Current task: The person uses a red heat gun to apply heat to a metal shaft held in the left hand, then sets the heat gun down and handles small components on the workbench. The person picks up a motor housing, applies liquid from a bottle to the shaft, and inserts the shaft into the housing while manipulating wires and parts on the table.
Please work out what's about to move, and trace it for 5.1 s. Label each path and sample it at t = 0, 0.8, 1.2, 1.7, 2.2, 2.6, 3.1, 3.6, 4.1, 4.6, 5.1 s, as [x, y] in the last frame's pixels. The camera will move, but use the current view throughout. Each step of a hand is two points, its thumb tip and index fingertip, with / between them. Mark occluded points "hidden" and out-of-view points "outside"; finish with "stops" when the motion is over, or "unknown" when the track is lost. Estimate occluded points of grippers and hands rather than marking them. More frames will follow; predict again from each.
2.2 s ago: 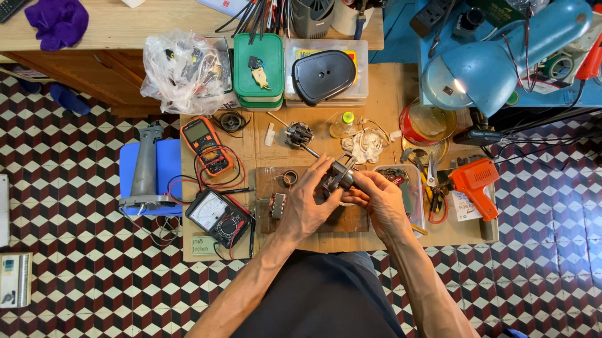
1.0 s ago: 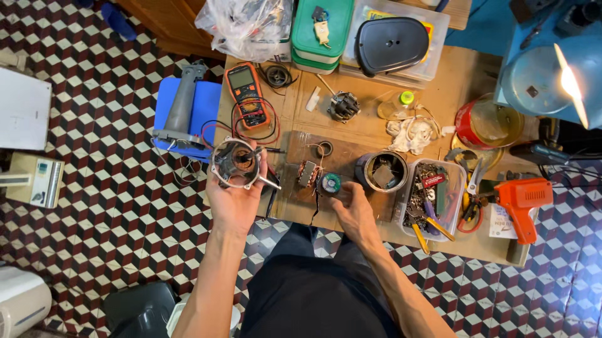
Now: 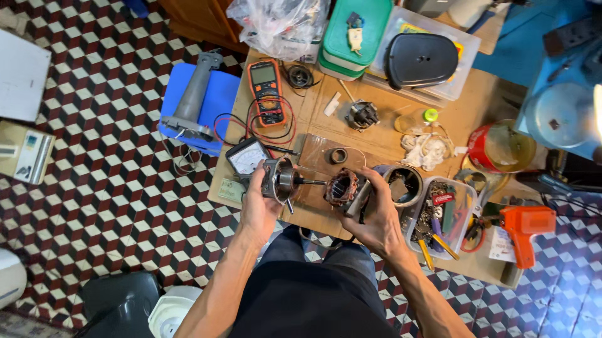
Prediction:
metal motor housing with rotor shaft: [280, 180] [385, 182] [396, 184] [396, 182] [388, 170] [391, 161] [381, 154] [366, 151] [364, 146] [375, 142] [405, 159]
copper-wound stator with wires: [349, 192] [444, 215] [438, 207] [432, 194] [428, 179] [452, 175] [440, 163] [422, 159] [420, 153] [428, 147] [456, 172]
left hand: [262, 167]/[283, 162] [374, 160]/[391, 168] [393, 163]/[406, 169] [400, 156]/[412, 173] [397, 143]/[430, 163] [394, 135]/[428, 143] [378, 132]/[409, 139] [364, 143]/[398, 142] [364, 139]/[397, 139] [368, 120]/[399, 119] [413, 138]/[418, 135]
right hand: [339, 216]/[366, 172] [423, 229]/[444, 187] [421, 224]/[438, 180] [414, 213]/[436, 166] [486, 205]/[502, 179] [407, 193]/[474, 162] [398, 183]/[461, 152] [380, 175]/[455, 140] [376, 173]/[447, 136] [390, 180]/[448, 139] [421, 194]/[455, 152]

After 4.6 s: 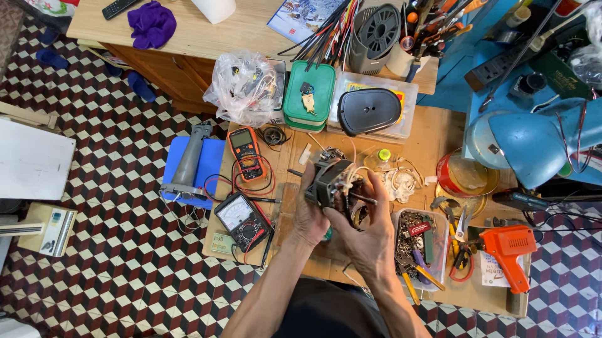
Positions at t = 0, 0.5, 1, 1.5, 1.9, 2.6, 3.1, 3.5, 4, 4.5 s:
metal motor housing with rotor shaft: [317, 183] [339, 195] [326, 196] [318, 196] [311, 192] [312, 194] [306, 195] [297, 196] [346, 212] [377, 210]
copper-wound stator with wires: [336, 184] [360, 201] [345, 198] [335, 199] [326, 192] [327, 192] [322, 194] [298, 189] [344, 202] [375, 203]
left hand: [306, 165]/[336, 161] [336, 177]/[350, 172] [319, 180]/[342, 181] [305, 179]/[337, 184] [301, 175]/[328, 179] [297, 178]/[328, 183] [296, 181]/[322, 183] [281, 179]/[307, 180] [337, 192]/[360, 191] [376, 183]/[392, 175]
right hand: [328, 216]/[375, 173] [355, 225]/[385, 184] [336, 223]/[374, 187] [317, 221]/[365, 186] [327, 245]/[341, 230] [318, 240]/[326, 233] [301, 243]/[310, 238] [364, 259]/[365, 254] [542, 222]/[551, 217] [575, 155]/[577, 143]

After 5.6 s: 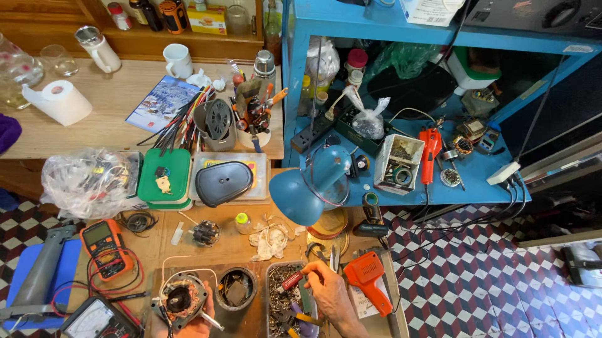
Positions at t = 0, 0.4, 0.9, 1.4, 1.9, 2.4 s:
metal motor housing with rotor shaft: [183, 303] outside [214, 319] [235, 304] [229, 301] [230, 311]
copper-wound stator with wires: [181, 297] [145, 336] [221, 312] [248, 297] [240, 293] [232, 305]
left hand: [161, 293]/[189, 281] outside/[145, 320] [184, 305]/[220, 303] [222, 283]/[249, 280] [215, 287]/[242, 285] [173, 327]/[190, 321]
right hand: [310, 273]/[306, 273] [260, 308]/[263, 295] [253, 304]/[254, 292] [230, 327]/[255, 278] [217, 318]/[248, 280] [222, 326]/[250, 286]

